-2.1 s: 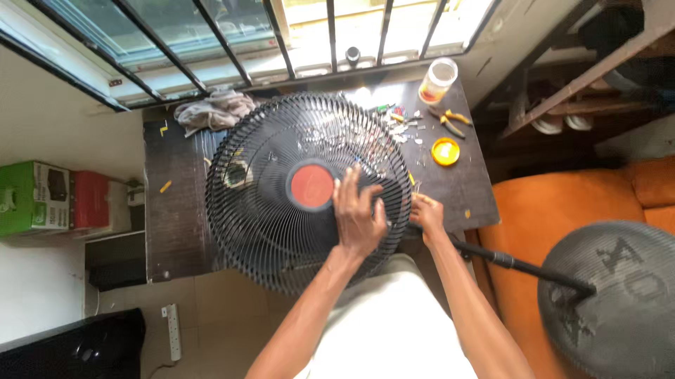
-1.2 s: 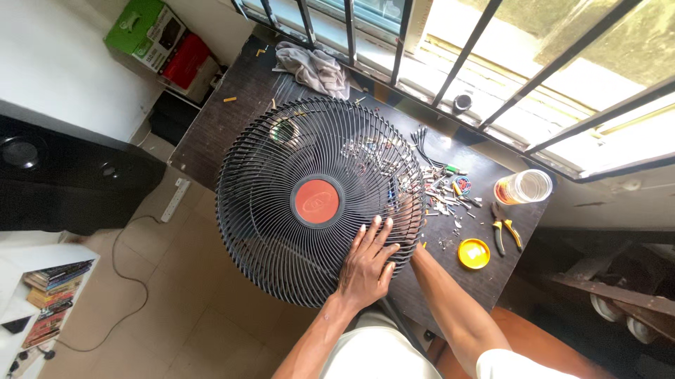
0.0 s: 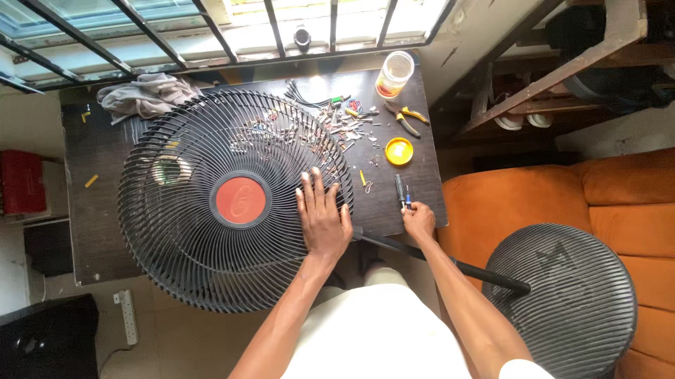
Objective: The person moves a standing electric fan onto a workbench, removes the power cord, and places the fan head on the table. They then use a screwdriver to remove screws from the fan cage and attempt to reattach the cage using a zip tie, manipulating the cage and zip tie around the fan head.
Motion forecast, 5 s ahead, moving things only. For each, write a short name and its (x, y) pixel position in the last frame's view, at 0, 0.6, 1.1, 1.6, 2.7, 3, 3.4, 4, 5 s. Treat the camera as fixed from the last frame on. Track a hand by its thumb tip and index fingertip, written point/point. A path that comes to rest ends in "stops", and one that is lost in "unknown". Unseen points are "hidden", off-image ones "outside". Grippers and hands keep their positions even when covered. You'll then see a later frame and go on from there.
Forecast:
small blue screwdriver: (408, 199) (419, 190) (396, 219) (388, 226) (369, 213) (368, 212) (368, 210) hidden hidden
left hand: (346, 207)/(334, 184) (349, 200)/(348, 186) (377, 224)/(378, 224) (370, 234)/(373, 234) (353, 229)/(354, 217) (353, 228)/(354, 218) (353, 228)/(354, 217) (358, 225)/(360, 218) (317, 234)/(342, 216)
right hand: (403, 209)/(409, 208) (413, 198)/(411, 196) (402, 217)/(400, 217) (389, 227)/(391, 221) (365, 216)/(369, 209) (364, 215)/(368, 207) (362, 214)/(368, 207) (350, 211)/(369, 207) (369, 224)/(355, 213)

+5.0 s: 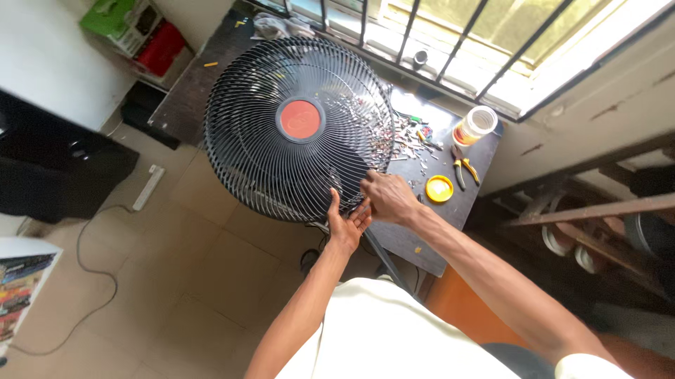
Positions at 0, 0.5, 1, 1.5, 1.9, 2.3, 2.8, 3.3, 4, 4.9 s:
right hand: (374, 206)/(369, 190) (373, 199)/(365, 179) (366, 189)/(381, 194) (380, 203)/(365, 190) (375, 200)/(374, 189) (367, 197)/(376, 177) (376, 203)/(363, 181) (372, 196)/(365, 178) (372, 187)/(379, 180) (366, 189)/(381, 185)

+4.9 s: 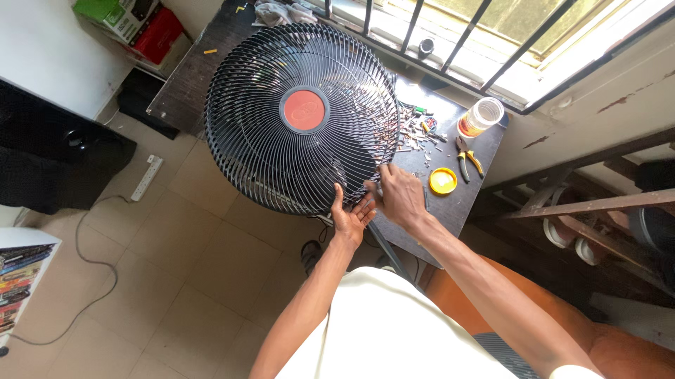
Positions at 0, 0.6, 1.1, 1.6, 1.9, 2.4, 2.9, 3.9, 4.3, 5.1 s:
small blue screwdriver: (376, 186) (377, 185) (379, 184) (381, 185) (382, 187) (385, 187) (386, 186) (410, 200) (417, 204) (439, 224)
left hand: (335, 187)/(361, 190) (344, 202)/(363, 196) (349, 195)/(366, 184) (350, 195)/(367, 187) (349, 195)/(365, 187) (349, 196)/(366, 189) (351, 197)/(367, 190) (371, 189)/(398, 196) (396, 180)/(421, 197) (407, 190)/(408, 202)
right hand: (368, 182)/(384, 177) (384, 195)/(371, 172) (382, 194)/(377, 171) (381, 192)/(381, 173) (379, 195)/(382, 179) (385, 188)/(389, 181) (384, 187)/(387, 179) (404, 196)/(405, 193) (409, 198)/(412, 195) (457, 190)/(457, 195)

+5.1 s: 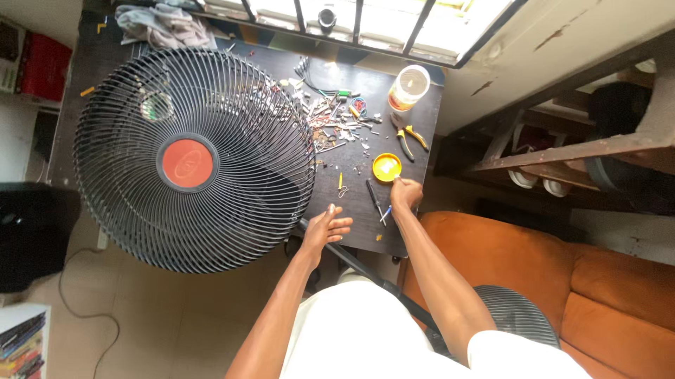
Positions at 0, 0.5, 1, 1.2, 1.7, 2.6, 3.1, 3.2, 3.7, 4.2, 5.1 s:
small blue screwdriver: (386, 214) (394, 235) (371, 247) (359, 231) (391, 237) (320, 240) (176, 296) (158, 298) (68, 285) (84, 264) (93, 254)
yellow jar lid: (387, 167) (392, 187) (391, 194) (391, 194) (387, 196) (365, 194) stops
black-handled screwdriver: (374, 199) (374, 199) (370, 190) (377, 181) (370, 161) stops
left hand: (332, 206)/(341, 211) (346, 221)/(349, 221) (349, 225)/(353, 225) (344, 228)/(347, 228) (343, 226)/(346, 226) (296, 250)/(303, 245) (165, 306)/(171, 298) (146, 305)/(153, 298) (140, 257)/(144, 241) (139, 227)/(158, 227) (144, 222)/(155, 228)
right hand: (397, 174)/(399, 179) (399, 199)/(399, 205) (371, 207)/(374, 212) (366, 194)/(368, 198) (400, 200)/(401, 203) (327, 205)/(321, 201) (173, 277)/(173, 273) (146, 298)/(146, 289) (64, 282)/(55, 279) (98, 266)/(77, 261) (93, 252)/(100, 242)

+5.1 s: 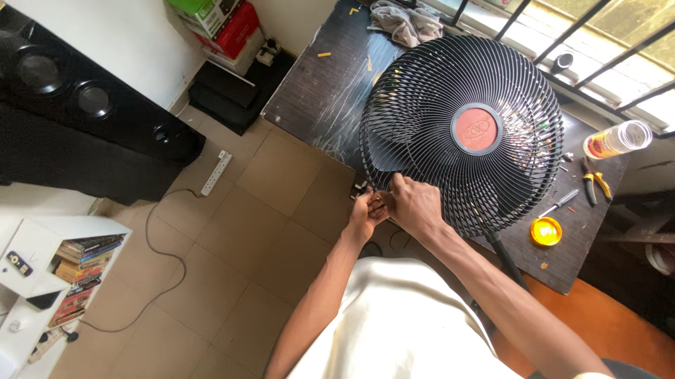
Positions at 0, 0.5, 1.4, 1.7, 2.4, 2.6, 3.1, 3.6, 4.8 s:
left hand: (369, 188)/(380, 197) (366, 176)/(389, 196) (376, 180)/(390, 199) (376, 178)/(390, 200) (372, 176)/(392, 197) (373, 176)/(393, 198) (372, 174)/(391, 198) (374, 176)/(393, 197) (380, 174)/(396, 195)
right hand: (384, 195)/(397, 188) (397, 219)/(393, 195) (386, 212)/(395, 203) (388, 211)/(386, 197) (400, 204)/(405, 199) (397, 206)/(397, 195) (391, 196)/(412, 203) (403, 205)/(401, 197) (404, 215)/(400, 182)

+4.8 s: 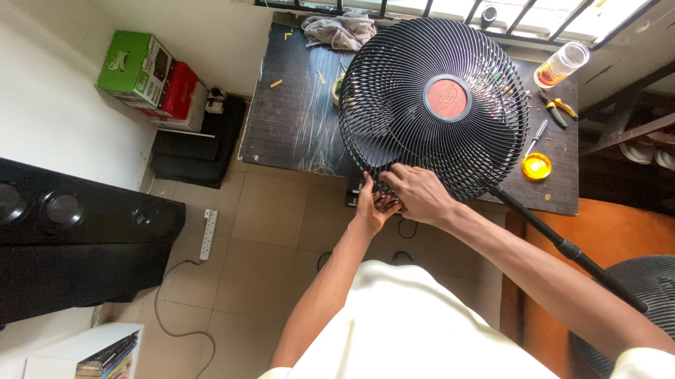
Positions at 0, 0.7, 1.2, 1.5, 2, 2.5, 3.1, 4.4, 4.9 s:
left hand: (364, 174)/(386, 189) (363, 175)/(386, 190) (362, 176)/(383, 193) (363, 176)/(380, 196) (362, 177)/(383, 195) (370, 187)/(383, 196) (384, 203)/(382, 200) stops
right hand: (403, 204)/(387, 175) (404, 206)/(380, 178) (395, 202)/(384, 170) (401, 208)/(379, 174) (396, 199)/(380, 161) (384, 189)/(393, 159) (400, 201)/(389, 188) (388, 193)/(381, 168) (385, 195)/(387, 165)

